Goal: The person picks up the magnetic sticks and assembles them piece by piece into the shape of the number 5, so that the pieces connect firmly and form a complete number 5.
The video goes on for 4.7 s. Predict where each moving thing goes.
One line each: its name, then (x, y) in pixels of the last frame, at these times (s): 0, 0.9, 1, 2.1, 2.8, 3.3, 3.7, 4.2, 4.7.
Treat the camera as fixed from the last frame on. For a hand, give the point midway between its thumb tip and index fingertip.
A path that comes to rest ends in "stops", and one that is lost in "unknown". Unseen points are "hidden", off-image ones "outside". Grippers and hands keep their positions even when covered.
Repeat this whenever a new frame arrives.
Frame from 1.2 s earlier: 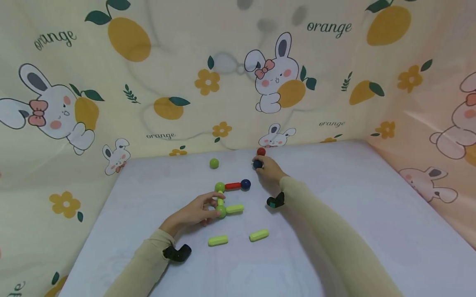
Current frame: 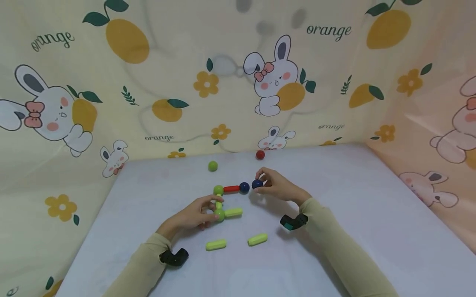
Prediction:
dark blue magnetic ball: (257, 184) (251, 202) (250, 204) (247, 210) (247, 210) (247, 206) stops
right hand: (260, 185) (253, 204) (253, 205) (251, 208) (251, 208) (249, 204) (249, 200) stops

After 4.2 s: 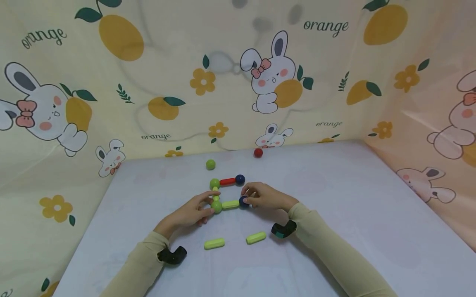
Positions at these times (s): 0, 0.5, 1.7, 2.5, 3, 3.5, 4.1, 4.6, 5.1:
lime green magnetic stick: (256, 238) (256, 238) (254, 237) (250, 219) (248, 217) stops
right hand: (247, 198) (247, 198) (254, 235) (252, 218) (250, 215) (251, 213) (252, 209) (249, 199) (248, 200)

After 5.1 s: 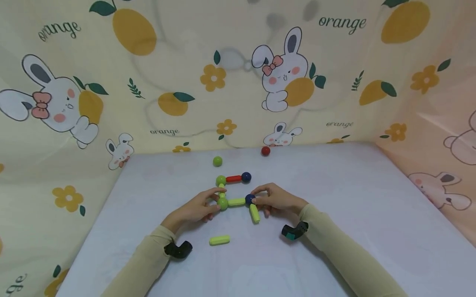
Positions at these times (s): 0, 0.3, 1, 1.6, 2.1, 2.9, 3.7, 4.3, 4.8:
lime green magnetic ball: (217, 162) (217, 162) (217, 162) (217, 162) (217, 164) (209, 168) (227, 180) (251, 218) (251, 233)
left hand: (228, 199) (228, 199) (219, 186) (216, 162) (223, 163) (217, 166) (235, 179) (256, 218) (258, 231)

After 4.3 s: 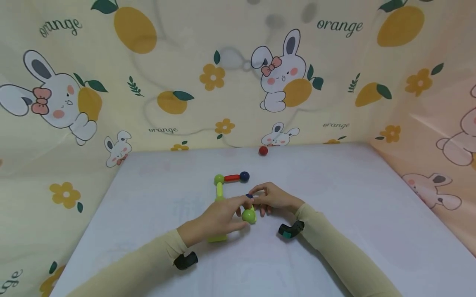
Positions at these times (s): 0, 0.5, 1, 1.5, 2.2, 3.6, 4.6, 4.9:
lime green magnetic ball: (248, 216) (249, 231) (255, 229) stops
lime green magnetic stick: (217, 239) (217, 239) (217, 239) (217, 239) (217, 239) (225, 230) (240, 229) (239, 228)
left hand: (254, 216) (255, 229) (263, 220) (258, 226) (240, 215) (230, 233) (244, 231) (244, 230)

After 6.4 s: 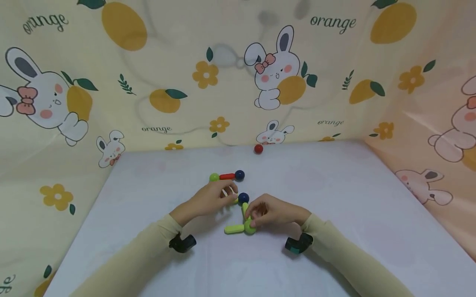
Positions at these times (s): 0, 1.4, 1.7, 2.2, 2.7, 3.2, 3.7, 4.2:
red magnetic ball: (258, 149) (258, 149) (259, 149) (260, 152) (257, 154) (248, 162) (232, 183) (225, 190)
left hand: (242, 196) (260, 152) (262, 150) (265, 155) (264, 157) (256, 163) (241, 184) (233, 191)

